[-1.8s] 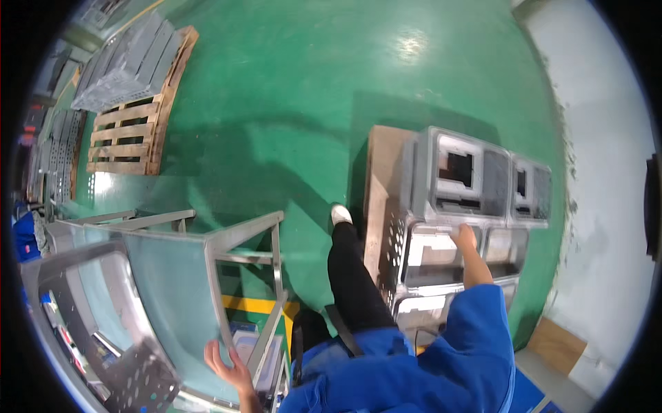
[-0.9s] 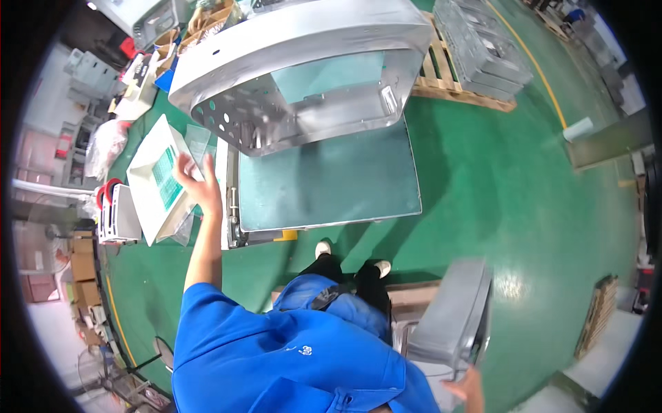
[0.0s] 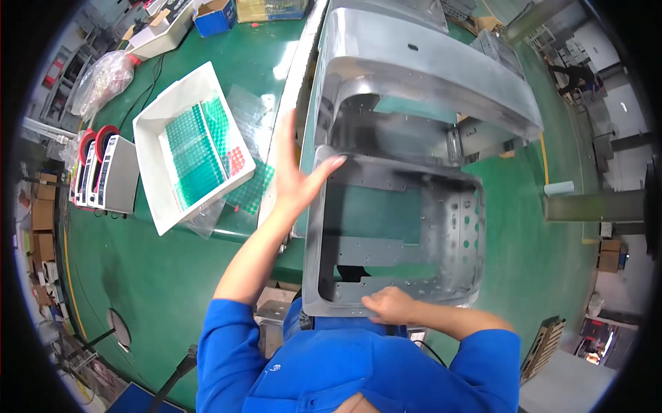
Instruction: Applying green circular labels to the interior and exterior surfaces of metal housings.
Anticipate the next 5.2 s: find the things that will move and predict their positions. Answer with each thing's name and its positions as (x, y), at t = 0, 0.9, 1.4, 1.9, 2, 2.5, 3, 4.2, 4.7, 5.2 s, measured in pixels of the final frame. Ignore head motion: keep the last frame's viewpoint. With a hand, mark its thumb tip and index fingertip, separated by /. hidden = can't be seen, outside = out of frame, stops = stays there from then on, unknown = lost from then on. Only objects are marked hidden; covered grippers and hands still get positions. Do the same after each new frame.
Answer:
gray metal housing: (395, 233) (399, 150) stops
clear sheet of green dot labels: (248, 188) (248, 196) (248, 199) (261, 219) (274, 229) (386, 191) (426, 142) (400, 148) (403, 153) (410, 167)
left hand: (337, 161)/(289, 115) (268, 133)/(259, 126) (244, 194)/(238, 202) (259, 239)/(254, 244) (269, 248)/(266, 249) (372, 176)/(369, 173) (406, 134)/(403, 134) (389, 137)/(384, 139) (384, 142)/(378, 148) (402, 152)/(392, 156)
right hand: (373, 319)/(370, 304) (394, 220)/(391, 199) (248, 176)/(258, 168) (277, 194)/(271, 166) (282, 210)/(268, 173) (390, 182)/(387, 170) (427, 134)/(424, 128) (405, 133)/(404, 130) (403, 128)/(403, 127) (397, 119)/(398, 118)

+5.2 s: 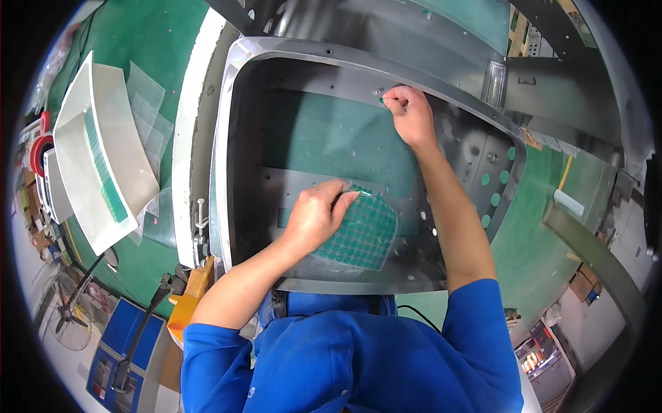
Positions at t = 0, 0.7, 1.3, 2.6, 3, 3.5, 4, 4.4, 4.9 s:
clear sheet of green dot labels: (357, 229) (358, 226) (359, 222) (366, 227) (369, 227) (373, 228) (371, 228) (371, 310) (317, 353)
green circular label: hidden hidden hidden (439, 164) (431, 157) (430, 158) (432, 157) (430, 171) (424, 201)
left hand: (356, 195)/(339, 196) (353, 193)/(343, 189) (346, 186)/(333, 187) (348, 184)/(335, 194) (350, 183)/(334, 197) (354, 185)/(339, 198) (352, 186)/(339, 194) (333, 282)/(323, 278) (297, 322)/(292, 320)
right hand: (388, 101)/(391, 97) (388, 99)/(388, 97) (390, 119)/(383, 106) (437, 162)/(437, 160) (432, 158)/(432, 156) (433, 158)/(432, 157) (430, 160)/(436, 157) (410, 256)/(404, 221) (316, 331)/(312, 323)

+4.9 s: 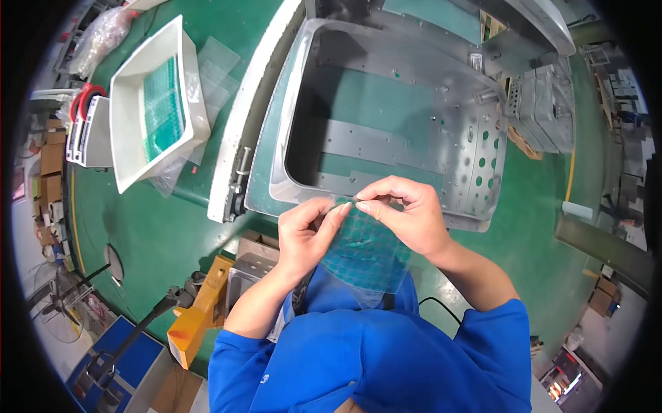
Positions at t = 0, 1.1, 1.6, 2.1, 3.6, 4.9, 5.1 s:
clear sheet of green dot labels: (364, 251) (390, 227) (393, 225) (389, 230) (398, 237) (396, 237) (375, 230)
left hand: (344, 209)/(338, 212) (366, 200)/(359, 202) (364, 200)/(359, 200) (359, 203)/(353, 204) (370, 208)/(366, 206) (356, 210)/(352, 211) (344, 216)/(335, 214)
right hand: (366, 203)/(362, 195) (391, 141)/(391, 141) (391, 140)/(390, 140) (382, 135)/(385, 127) (397, 157)/(398, 155) (390, 153)/(394, 143) (395, 219)/(392, 204)

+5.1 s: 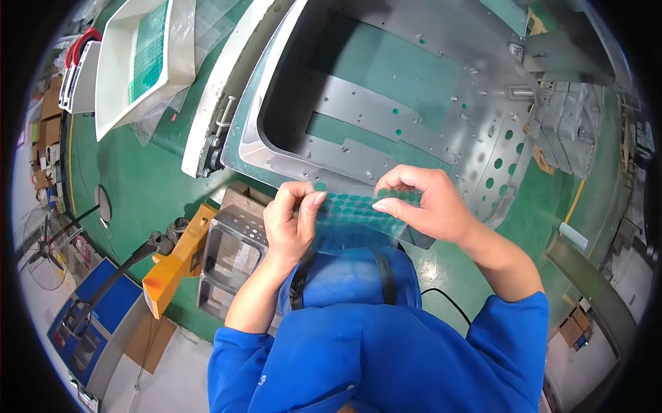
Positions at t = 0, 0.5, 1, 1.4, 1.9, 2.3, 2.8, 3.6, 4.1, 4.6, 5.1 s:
clear sheet of green dot labels: (357, 219) (344, 241) (328, 252) (329, 253) (330, 253) (327, 251) (307, 231) (284, 183) (307, 172) (308, 169) (308, 166)
green circular label: hidden (365, 198) (346, 147) stops
left hand: (322, 195)/(312, 190) (317, 212)/(314, 207) (291, 232)/(283, 228) (293, 233)/(285, 229) (296, 232)/(287, 229) (292, 231)/(283, 228) (262, 220)/(249, 216) (255, 159)/(250, 156) (281, 157)/(275, 150) stops
right hand: (383, 211)/(384, 192) (377, 202)/(375, 196) (357, 147)/(359, 145) (356, 151)/(356, 148) (356, 150)/(355, 148) (354, 150)/(356, 140) (348, 190)/(341, 172) (319, 133)/(318, 126) (336, 47)/(336, 44) (330, 48)/(330, 47) (329, 47)/(329, 46)

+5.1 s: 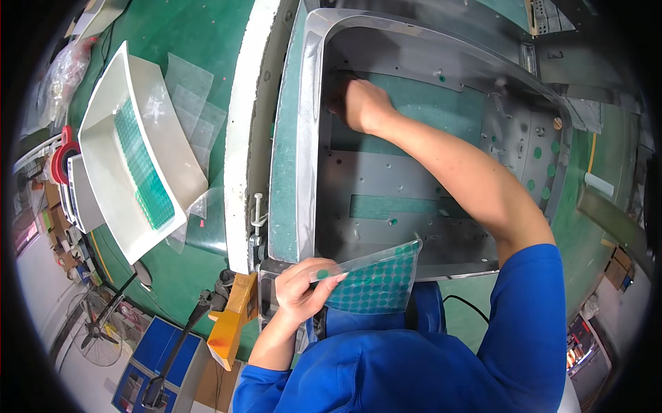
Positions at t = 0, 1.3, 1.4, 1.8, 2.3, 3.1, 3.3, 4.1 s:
gray metal housing: (426, 147) (426, 147) (426, 147) (426, 147) (452, 276) (426, 188) (416, 186) (418, 179)
clear sheet of green dot labels: (372, 279) (372, 279) (373, 279) (330, 287) (250, 328) (248, 98) (276, 98) (444, 303)
left hand: (343, 275)/(335, 271) (343, 272)/(336, 270) (342, 272)/(336, 270) (290, 273)/(282, 267) (200, 327)/(197, 312) (244, 113)/(274, 102) (249, 106)/(256, 101) (433, 270)/(425, 257)
right hand: (339, 105)/(338, 102) (354, 129)/(346, 120) (353, 134)/(344, 123) (420, 165)/(417, 142) (521, 329)/(519, 319) (545, 167)/(529, 160) (529, 181)/(513, 179) (497, 265)/(497, 252)

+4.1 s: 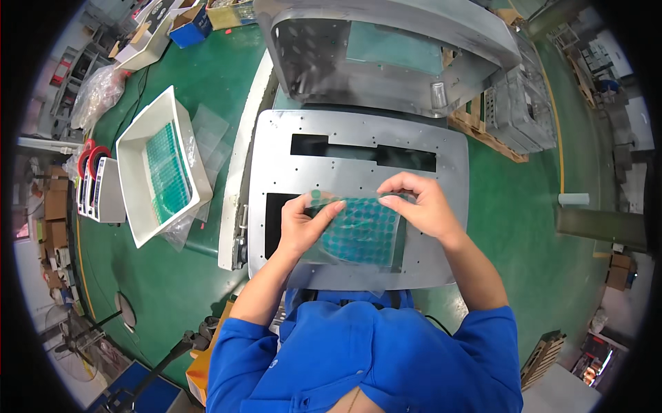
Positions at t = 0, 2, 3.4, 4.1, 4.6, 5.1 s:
clear sheet of green dot labels: (357, 235) hidden (329, 236) (336, 228) stops
green circular label: hidden hidden hidden (362, 194) (372, 172) (372, 171)
right hand: (385, 201)/(383, 194) (346, 133)/(346, 131) (365, 203)/(364, 200) (367, 197)/(367, 189) (380, 171)/(380, 170) (378, 170)/(379, 170)

